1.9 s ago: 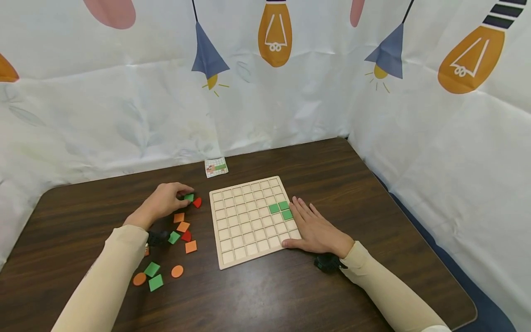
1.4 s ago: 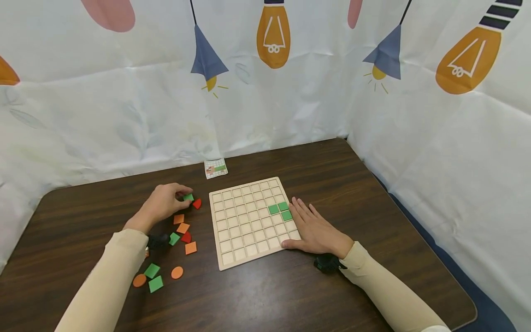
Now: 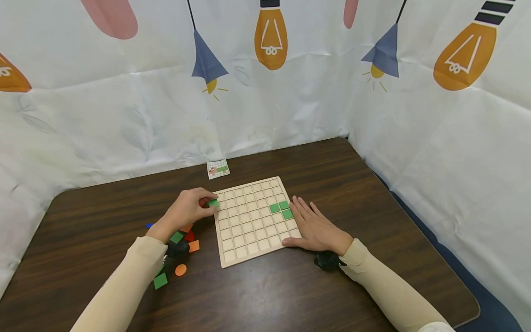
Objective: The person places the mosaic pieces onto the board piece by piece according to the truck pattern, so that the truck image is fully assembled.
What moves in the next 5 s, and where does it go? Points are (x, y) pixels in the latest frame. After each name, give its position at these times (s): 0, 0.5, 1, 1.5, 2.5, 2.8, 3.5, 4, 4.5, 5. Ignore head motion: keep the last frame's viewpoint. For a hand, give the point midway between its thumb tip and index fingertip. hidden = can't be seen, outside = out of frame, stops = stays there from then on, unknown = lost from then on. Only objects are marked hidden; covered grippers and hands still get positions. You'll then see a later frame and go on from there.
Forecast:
green square tile: (213, 203) (225, 204) (239, 207) (253, 207) (274, 213) (277, 214) stops
left hand: (207, 204) (218, 205) (235, 208) (249, 208) (271, 214) (274, 215) (275, 217) (275, 217) (274, 217) (254, 215)

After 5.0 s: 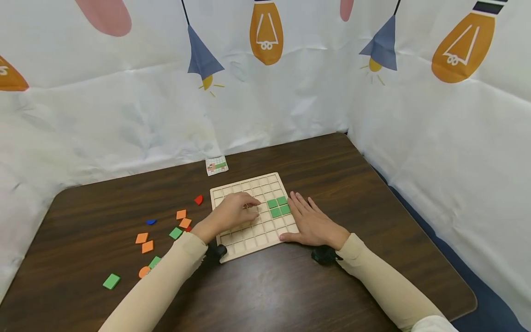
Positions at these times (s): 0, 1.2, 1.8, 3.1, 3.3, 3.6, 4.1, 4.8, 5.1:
green square tile: (176, 233) hidden (174, 232) (174, 231) (175, 230) (174, 231) (172, 230) (180, 227) (189, 222)
left hand: (251, 211) (185, 219) (169, 232) (165, 232) (165, 231) (165, 232) (163, 232) (172, 230) (181, 226)

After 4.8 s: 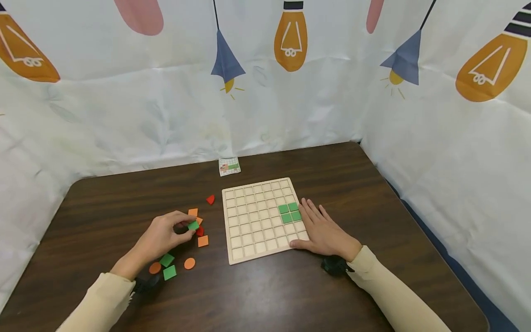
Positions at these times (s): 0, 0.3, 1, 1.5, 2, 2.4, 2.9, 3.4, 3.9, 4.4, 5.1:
green square tile: (193, 226) (202, 222) (233, 212) (251, 209) (260, 209) (268, 210) (274, 210) stops
left hand: (185, 229) (194, 225) (226, 213) (244, 210) (255, 210) (263, 210) (269, 209) (270, 210) (267, 210) (247, 206) (210, 208)

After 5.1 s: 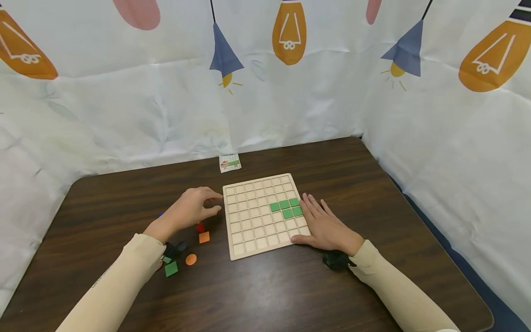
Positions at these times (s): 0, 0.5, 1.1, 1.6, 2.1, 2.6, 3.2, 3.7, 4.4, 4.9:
green square tile: (167, 259) (167, 259) (167, 259) (167, 259) (168, 255) (170, 253) (174, 246) (186, 234) (214, 223) (233, 217)
left hand: (211, 205) (189, 216) (174, 243) (163, 255) (161, 257) (163, 257) (167, 249) (179, 239) (207, 227) (227, 221)

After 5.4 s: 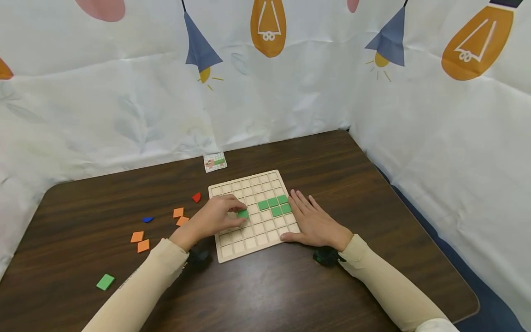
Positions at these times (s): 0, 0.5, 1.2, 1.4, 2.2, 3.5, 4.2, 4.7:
green square tile: (242, 214) (259, 212) (266, 213) stops
left hand: (238, 217) (255, 216) (262, 216) (262, 217) (249, 215) (160, 254) (147, 277) (145, 278)

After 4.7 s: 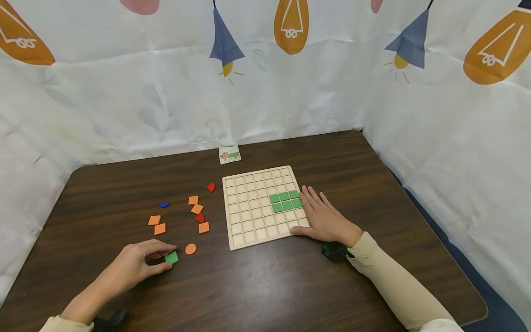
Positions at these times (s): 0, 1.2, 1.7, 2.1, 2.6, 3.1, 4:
green square tile: (171, 257) (174, 253) (182, 239) (197, 226) (213, 216) (228, 209) (252, 199)
left hand: (163, 260) (166, 256) (175, 242) (189, 229) (205, 217) (220, 212) (247, 201)

